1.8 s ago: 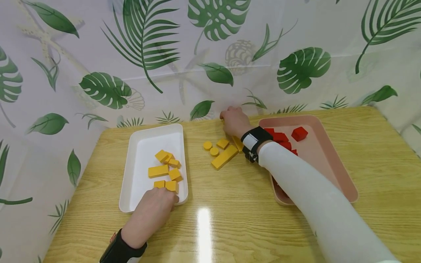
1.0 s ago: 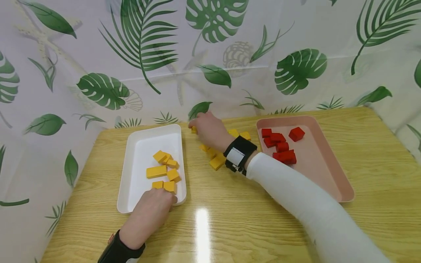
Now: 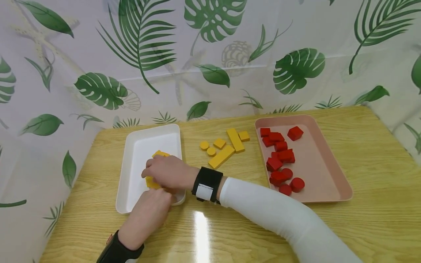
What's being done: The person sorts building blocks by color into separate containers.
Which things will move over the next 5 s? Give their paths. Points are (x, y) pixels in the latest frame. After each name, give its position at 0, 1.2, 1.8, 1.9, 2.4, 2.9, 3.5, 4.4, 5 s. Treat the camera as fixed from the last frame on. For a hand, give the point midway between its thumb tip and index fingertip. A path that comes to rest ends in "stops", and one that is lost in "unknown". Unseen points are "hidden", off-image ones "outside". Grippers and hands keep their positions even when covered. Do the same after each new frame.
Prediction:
yellow cylinder block: (205, 145) hidden (162, 171) (160, 176) (162, 176) stops
yellow cylinder block: (211, 151) (211, 151) (211, 151) (211, 151) (211, 151) (209, 153) (207, 156) (150, 178) (150, 178)
right hand: (162, 174) (205, 146) (172, 167) (171, 172) (173, 175) (198, 155) (213, 154) (164, 175) (164, 176)

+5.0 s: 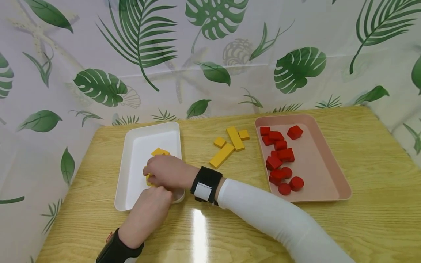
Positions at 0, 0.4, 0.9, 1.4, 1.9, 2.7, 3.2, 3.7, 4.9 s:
yellow square block: (220, 142) (220, 142) (210, 145) (199, 148) (167, 162) (171, 161) stops
long yellow bar block: (222, 155) (222, 155) (222, 155) (222, 155) (222, 155) (222, 155) (222, 162) (200, 161) (167, 182)
right hand: (163, 174) (186, 149) (220, 140) (204, 147) (174, 161) (216, 152) (224, 160) (205, 161) (184, 169)

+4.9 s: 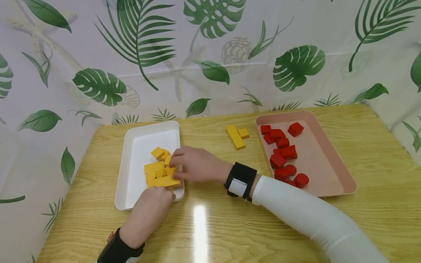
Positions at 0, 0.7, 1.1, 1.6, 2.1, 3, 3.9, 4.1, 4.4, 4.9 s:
long yellow bar block: (236, 137) (219, 140) (212, 141) (173, 156) (151, 174) (164, 171) (164, 171) (164, 171) (164, 171) hidden
small yellow square block: (243, 133) (243, 133) (243, 133) (243, 133) (243, 133) (243, 133) (205, 140) (184, 151) hidden hidden
right hand: (183, 168) (230, 132) (218, 141) (182, 157) (162, 173) (213, 136) (212, 140) (193, 150) (173, 169) unknown

